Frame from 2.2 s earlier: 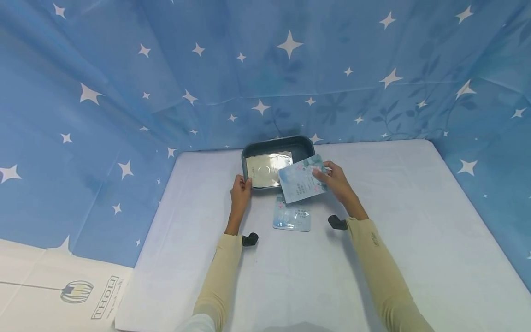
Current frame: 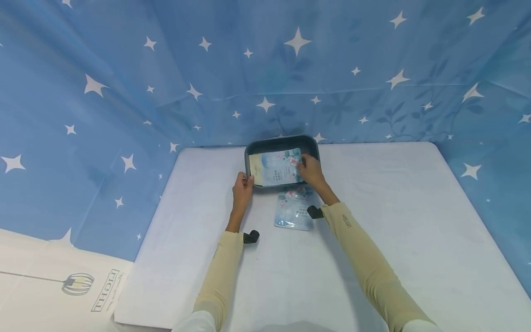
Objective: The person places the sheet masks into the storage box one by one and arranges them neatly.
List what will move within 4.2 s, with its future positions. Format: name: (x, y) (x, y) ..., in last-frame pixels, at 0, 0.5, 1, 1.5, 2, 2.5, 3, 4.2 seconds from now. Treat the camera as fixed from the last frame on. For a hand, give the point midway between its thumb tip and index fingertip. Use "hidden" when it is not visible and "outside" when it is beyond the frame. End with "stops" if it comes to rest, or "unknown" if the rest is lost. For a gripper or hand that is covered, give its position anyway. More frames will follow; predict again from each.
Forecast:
right hand: (305, 159) (303, 162) (298, 162) (296, 164) (296, 166) (307, 163) (323, 167) (317, 191)

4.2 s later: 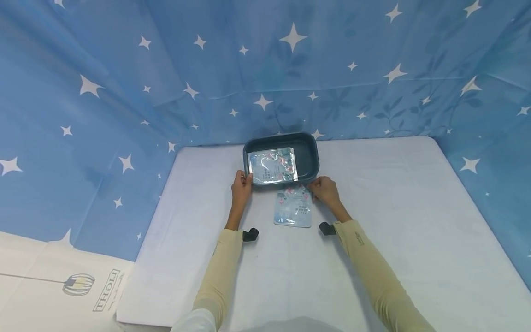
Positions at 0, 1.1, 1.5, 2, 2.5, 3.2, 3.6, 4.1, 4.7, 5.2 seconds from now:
light blue sheet mask packet: (293, 207) (296, 211) (293, 213) (292, 213) (294, 214) (292, 212) (292, 216) (285, 189) (284, 167) (283, 163)
right hand: (315, 188) (321, 195) (309, 194) (307, 197) (309, 198) (306, 195) (301, 200) (301, 176) (302, 159) (300, 156)

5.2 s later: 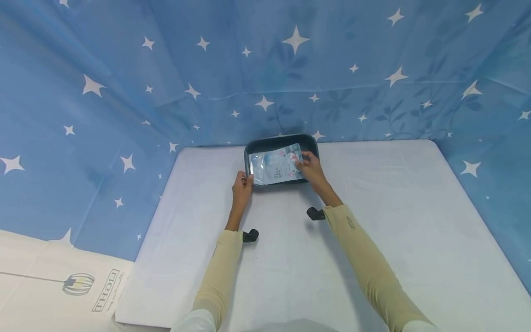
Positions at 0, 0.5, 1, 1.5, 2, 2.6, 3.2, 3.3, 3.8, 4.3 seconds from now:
light blue sheet mask packet: (284, 164) (280, 168) stops
right hand: (302, 158) (301, 162) (303, 163) (296, 169) (293, 170) (290, 171) (295, 167) (298, 165) (302, 169) (310, 169)

